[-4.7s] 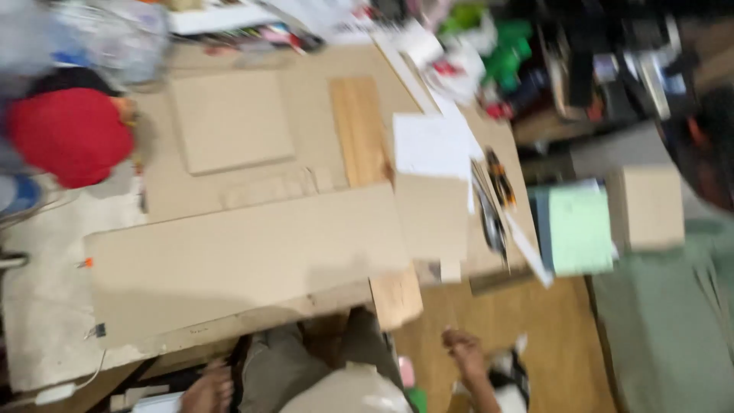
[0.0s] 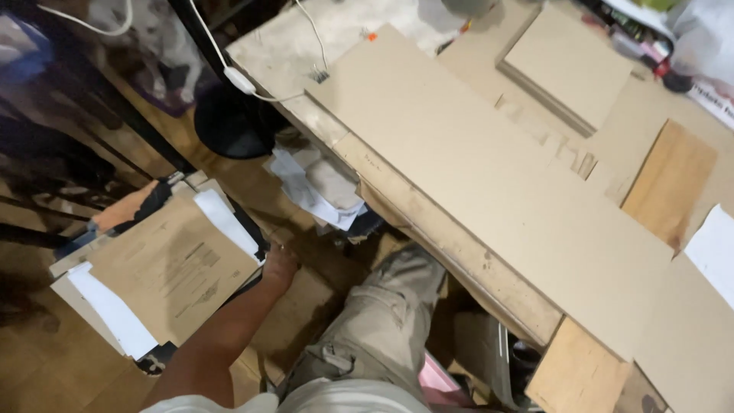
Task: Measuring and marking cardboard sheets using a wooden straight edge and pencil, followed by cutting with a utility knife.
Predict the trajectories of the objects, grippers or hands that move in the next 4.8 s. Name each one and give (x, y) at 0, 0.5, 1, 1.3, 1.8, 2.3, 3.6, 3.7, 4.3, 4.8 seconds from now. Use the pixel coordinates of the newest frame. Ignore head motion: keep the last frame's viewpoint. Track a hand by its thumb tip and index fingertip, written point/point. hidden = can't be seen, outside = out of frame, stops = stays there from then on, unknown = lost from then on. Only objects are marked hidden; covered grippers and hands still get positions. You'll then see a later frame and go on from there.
square cardboard piece with arrow mark: (690, 338) (690, 338) (690, 338) (690, 338) (690, 338) (690, 338) outside outside stops
long cardboard strip with binder clips: (487, 189) (487, 189) (487, 189) (487, 189) (474, 181) (472, 189) (454, 172) (448, 173) (435, 169) (428, 169)
left hand: (285, 270)/(287, 267) (296, 271)/(298, 270) (361, 313)/(356, 313) (567, 343)/(573, 335) (657, 252)/(643, 240) (651, 293)/(665, 250) (635, 327)/(665, 309) (632, 319)/(668, 292) (634, 303)/(683, 249) (562, 255)/(572, 213)

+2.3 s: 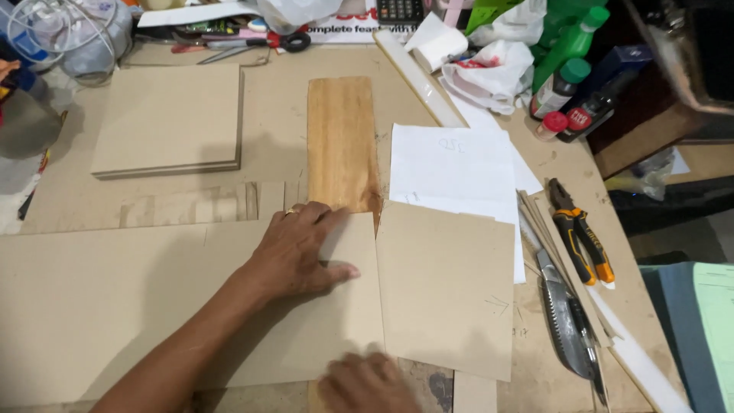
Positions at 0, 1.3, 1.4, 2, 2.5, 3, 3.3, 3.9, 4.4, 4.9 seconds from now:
white paper sheet with handwriting: (453, 184) (453, 184) (453, 184) (453, 184) (453, 184) (453, 184) (453, 184) (453, 184) (435, 202) (433, 198)
square cardboard piece with arrow mark: (446, 289) (557, 283) (548, 285) stops
long cardboard strip with binder clips: (161, 307) (146, 307) (146, 309) (82, 329) (62, 328) (67, 335) (95, 332) (6, 378) stops
left hand: (354, 276)/(349, 216) (347, 335)/(370, 283) (346, 324)/(373, 255) (352, 295)/(363, 200) (237, 330)/(230, 270) (283, 334)/(291, 277) (377, 231)/(367, 210) (421, 158)/(405, 131) (429, 171)/(401, 134) (427, 161)/(403, 114)
right hand: (348, 389)/(349, 388) (611, 342)/(643, 334) (523, 369)/(526, 344) (341, 391)/(335, 373) (345, 324)/(357, 300) (343, 324)/(355, 295) (384, 354)/(403, 326) (393, 349)/(398, 327) (383, 368)/(386, 348) (384, 365)/(386, 348)

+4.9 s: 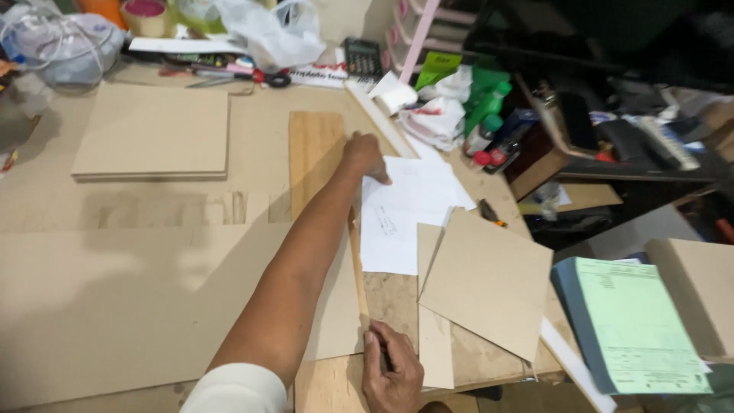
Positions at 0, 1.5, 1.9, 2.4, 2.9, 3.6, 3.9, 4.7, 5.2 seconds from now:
white paper sheet with handwriting: (398, 213) (263, 289) (252, 328) (270, 345) (261, 307) (277, 307) (274, 315) (284, 316) (297, 341)
left hand: (392, 184)/(372, 147) (145, 305)/(154, 276) (155, 342)/(149, 345) (176, 358)/(168, 360) (161, 342)/(151, 347) (168, 377)/(159, 361) (168, 373)/(160, 365) (181, 374)/(170, 347) (161, 380)/(155, 331)
right hand: (371, 336)/(371, 324) (348, 324)/(344, 300) (353, 343)/(339, 332) (408, 300)/(389, 307) (373, 340)/(360, 325) (383, 347)/(396, 375) (385, 356)/(388, 395) (392, 352)/(388, 388) (380, 346)/(390, 326)

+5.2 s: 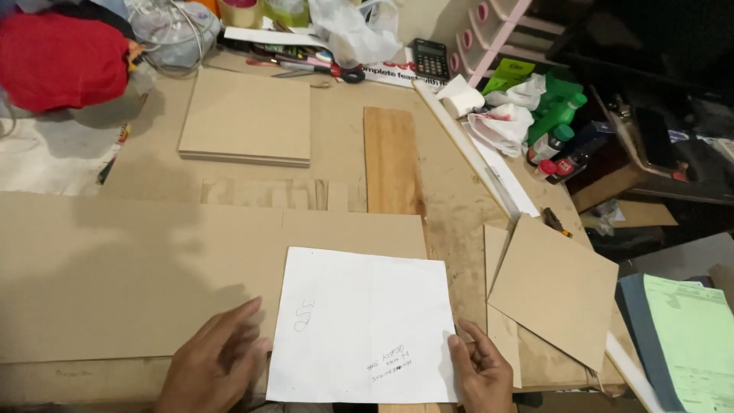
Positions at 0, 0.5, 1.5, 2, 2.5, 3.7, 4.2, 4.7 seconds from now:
white paper sheet with handwriting: (362, 327) (347, 277) hidden hidden (360, 404) (341, 408) outside (348, 401)
long cardboard strip with binder clips: (189, 281) (189, 281) (189, 281) (189, 281) (233, 281) (256, 283) stops
left hand: (268, 346)/(260, 302) (340, 280)/(344, 250) (357, 245)/(359, 236) (431, 251)/(426, 237) (427, 256)/(416, 234) (436, 354)/(437, 340) (441, 345)/(430, 349) (439, 344)/(441, 344)
right hand: (454, 340)/(460, 322) (432, 290)/(430, 280) unknown

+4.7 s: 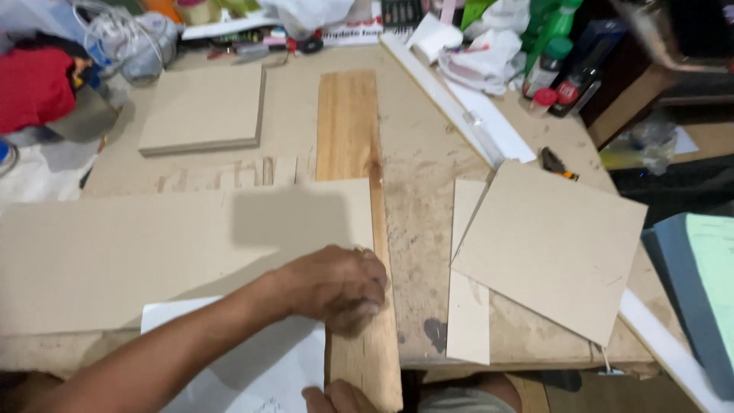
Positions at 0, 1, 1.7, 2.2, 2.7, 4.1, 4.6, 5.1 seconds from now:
white paper sheet with handwriting: (243, 369) hidden hidden (317, 272) (275, 261) (306, 261) (274, 213) (304, 260)
long cardboard strip with binder clips: (172, 258) (156, 254) stops
left hand: (364, 311)/(372, 311) (184, 278)/(182, 241) (15, 274)/outside (37, 263)/(15, 241) (235, 231)/(240, 208) (233, 178)/(217, 171) (238, 190)/(227, 182) (236, 196)/(218, 172)

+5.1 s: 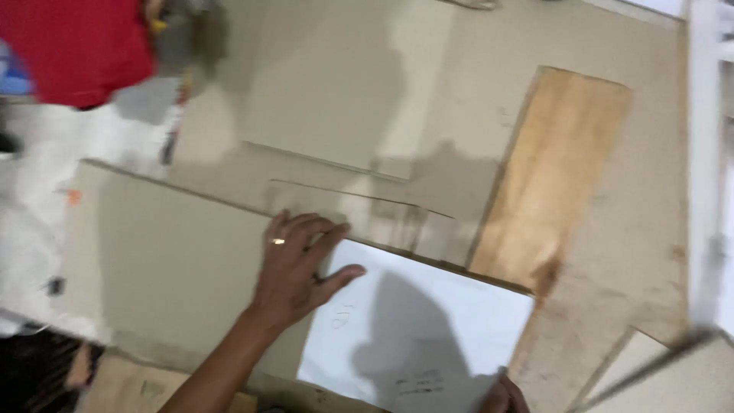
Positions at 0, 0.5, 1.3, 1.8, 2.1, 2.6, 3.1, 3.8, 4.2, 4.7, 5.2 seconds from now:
white paper sheet with handwriting: (413, 335) (416, 338) (422, 332) (418, 330) (419, 330) (424, 322) (427, 329) (417, 330) (420, 355) (425, 363) (426, 374)
left hand: (364, 270)/(348, 234) (366, 270)/(348, 239) (369, 268)/(353, 242) (362, 268)/(347, 241) (365, 266)/(348, 240) (365, 269)/(339, 229) (373, 257)/(380, 246) (493, 397)/(522, 320) outside/(535, 324) outside/(543, 325) outside/(545, 334)
right hand: (503, 393)/(501, 378) (510, 390)/(510, 376) (486, 380)/(475, 376) (505, 316)/(517, 293) (506, 318)/(521, 300) (512, 315)/(521, 299) (511, 319)/(513, 305) outside/(604, 391) outside outside outside

